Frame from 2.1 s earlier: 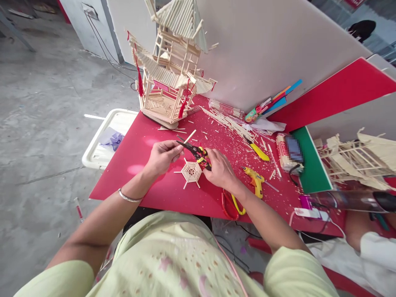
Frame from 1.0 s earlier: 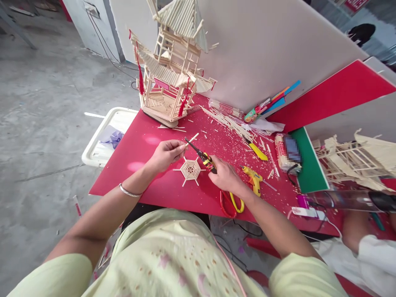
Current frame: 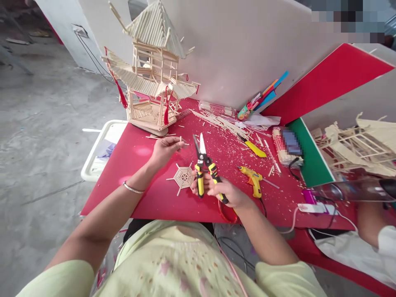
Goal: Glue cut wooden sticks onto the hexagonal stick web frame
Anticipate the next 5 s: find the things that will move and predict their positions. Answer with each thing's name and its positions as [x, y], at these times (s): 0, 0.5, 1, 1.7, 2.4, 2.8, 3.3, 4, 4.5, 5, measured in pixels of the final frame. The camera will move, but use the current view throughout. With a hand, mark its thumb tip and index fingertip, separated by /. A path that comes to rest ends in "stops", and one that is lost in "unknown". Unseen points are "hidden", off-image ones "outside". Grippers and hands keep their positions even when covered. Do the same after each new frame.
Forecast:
black and yellow cutting pliers: [204, 164] [198, 155] [209, 148] stops
scissors with red and yellow handles: [228, 213] [228, 213] [228, 213] [226, 190] [221, 180] [194, 158] [193, 158] [194, 160] [202, 163] [221, 192]
short wooden stick piece: [181, 140] [184, 144] [180, 142] [180, 143] [184, 144] [184, 144] [183, 146] [186, 147] [186, 144] [186, 150]
left hand: [187, 144]/[184, 144] [188, 145]/[185, 147] [184, 145]/[181, 145] [185, 145]/[181, 146] [188, 146]/[185, 145] [188, 145]/[187, 146] [185, 148]/[187, 148] [190, 147]/[187, 148] [188, 145]/[185, 147] [188, 152]/[184, 157]
right hand: [209, 192]/[195, 182] [200, 169]/[203, 151] [212, 159]/[220, 144] [218, 171]/[224, 156] [210, 192]/[219, 174] [191, 166]/[195, 153] [194, 167]/[193, 154] [194, 166]/[192, 158] [202, 169]/[203, 158] [220, 196]/[224, 186]

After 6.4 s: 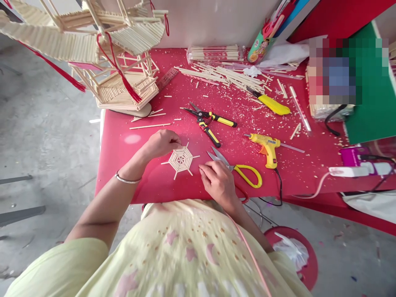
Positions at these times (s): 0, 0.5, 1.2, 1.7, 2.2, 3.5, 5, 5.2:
scissors with red and yellow handles: [234, 171] [230, 172] [239, 178] [208, 139] [207, 136] [196, 150] [192, 147] [191, 147]
short wooden stick piece: [180, 146] [179, 146] [178, 142] [190, 142] [191, 145] [180, 140] [179, 133] [177, 134]
left hand: [179, 146]/[178, 148] [175, 145]/[178, 146] [173, 142]/[176, 144] [188, 143]/[185, 142] [189, 145]/[189, 143] [182, 139]/[180, 135] [181, 134]/[176, 129] [180, 135]/[176, 130]
right hand: [205, 172]/[199, 167] [236, 183]/[234, 168] [242, 185]/[245, 166] [196, 144]/[201, 135] [194, 137]/[199, 127] [194, 159]/[194, 142] [191, 152]/[191, 140] [191, 152]/[191, 138]

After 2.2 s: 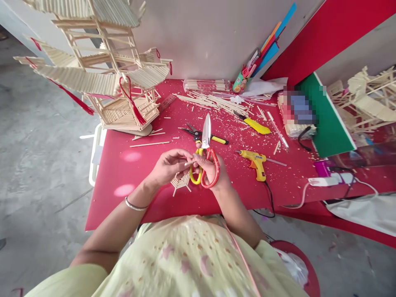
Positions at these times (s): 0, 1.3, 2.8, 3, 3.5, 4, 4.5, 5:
scissors with red and yellow handles: [205, 153] [194, 166] [191, 163] [189, 163] [187, 163] [188, 162] [215, 179] [230, 185]
short wooden stick piece: [191, 162] [182, 158] [180, 151] [179, 152] [177, 152] [178, 150] [177, 148] [180, 161]
left hand: [190, 163]/[190, 161] [184, 157]/[180, 153] [182, 153]/[177, 148] [181, 153]/[177, 149] [181, 153]/[178, 148] [181, 154]/[177, 149] [180, 152]/[176, 149] [178, 163]/[179, 162]
right hand: [195, 155]/[197, 146] [193, 174]/[193, 159] [190, 168]/[189, 156] [190, 168]/[189, 155] [188, 169]/[186, 157] [187, 168]/[186, 161] [214, 183]/[215, 169] [229, 186]/[225, 175]

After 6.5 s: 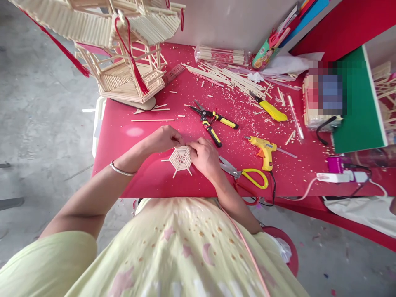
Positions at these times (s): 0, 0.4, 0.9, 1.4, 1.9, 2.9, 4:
scissors with red and yellow handles: [241, 177] [241, 177] [240, 176] [245, 171] [200, 141] [190, 137] [189, 136]
short wooden stick piece: [185, 146] [185, 146] [179, 124] [175, 122] [185, 125] [179, 123] [178, 122]
left hand: [178, 145]/[183, 147] [178, 145]/[183, 147] [179, 129]/[178, 129] [168, 113]/[171, 121] [185, 127]/[183, 123] [182, 124]/[180, 123] [180, 122]/[179, 119]
right hand: [191, 147]/[186, 144] [191, 148]/[186, 146] [245, 188]/[241, 170] [241, 179]/[246, 161] [197, 149]/[202, 130] [190, 145]/[193, 130] [190, 140]/[189, 130]

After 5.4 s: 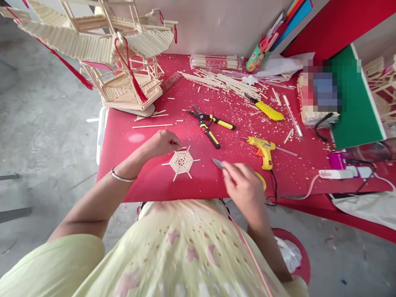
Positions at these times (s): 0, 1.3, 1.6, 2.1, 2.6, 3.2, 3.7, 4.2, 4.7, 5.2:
scissors with red and yellow handles: [232, 172] [239, 178] [239, 178] [239, 178] [239, 178] [238, 177] [254, 169] [201, 126] [195, 140] [194, 140]
short wooden stick piece: [182, 148] [182, 150] [182, 150] [181, 151] [184, 132] [178, 128] [178, 127] [187, 138] [179, 129] [180, 128]
left hand: [178, 148]/[181, 150] [177, 149]/[181, 152] [177, 149]/[181, 152] [178, 151]/[181, 152] [184, 137]/[182, 135] [174, 130]/[170, 129] [176, 131]/[173, 132] [187, 140]/[185, 139] [181, 131]/[180, 127] [185, 131]/[183, 129]
right hand: [226, 174]/[221, 164] [196, 172]/[188, 163] [195, 172]/[188, 163] [195, 172]/[187, 163] [200, 168]/[194, 158] [252, 188]/[246, 169] [233, 170]/[237, 158] [186, 131]/[193, 118] [192, 149]/[197, 129] [194, 150]/[196, 131]

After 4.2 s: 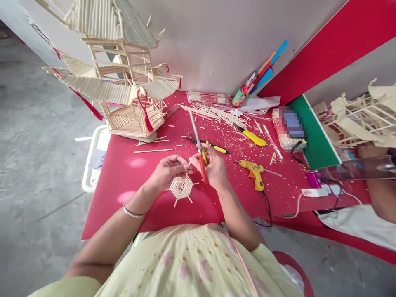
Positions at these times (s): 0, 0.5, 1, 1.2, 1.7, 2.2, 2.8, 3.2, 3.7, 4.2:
scissors with red and yellow handles: [201, 154] [196, 166] [193, 165] [192, 165] [187, 164] [224, 192] [234, 196] stops
short wooden stick piece: [189, 164] [182, 157] [183, 156] [183, 155] [177, 153] [182, 162] [180, 172] stops
left hand: [190, 167]/[187, 165] [185, 159]/[182, 154] [188, 159]/[185, 156] [187, 159]/[186, 156] [179, 156]/[177, 152] [183, 165]/[180, 164] [180, 174]/[180, 175] stops
right hand: [189, 159]/[194, 147] [193, 174]/[197, 156] [194, 175]/[196, 157] [194, 174]/[194, 158] [188, 168]/[186, 158] [221, 194]/[222, 179] [208, 193]/[200, 185] [194, 184]/[189, 180] stops

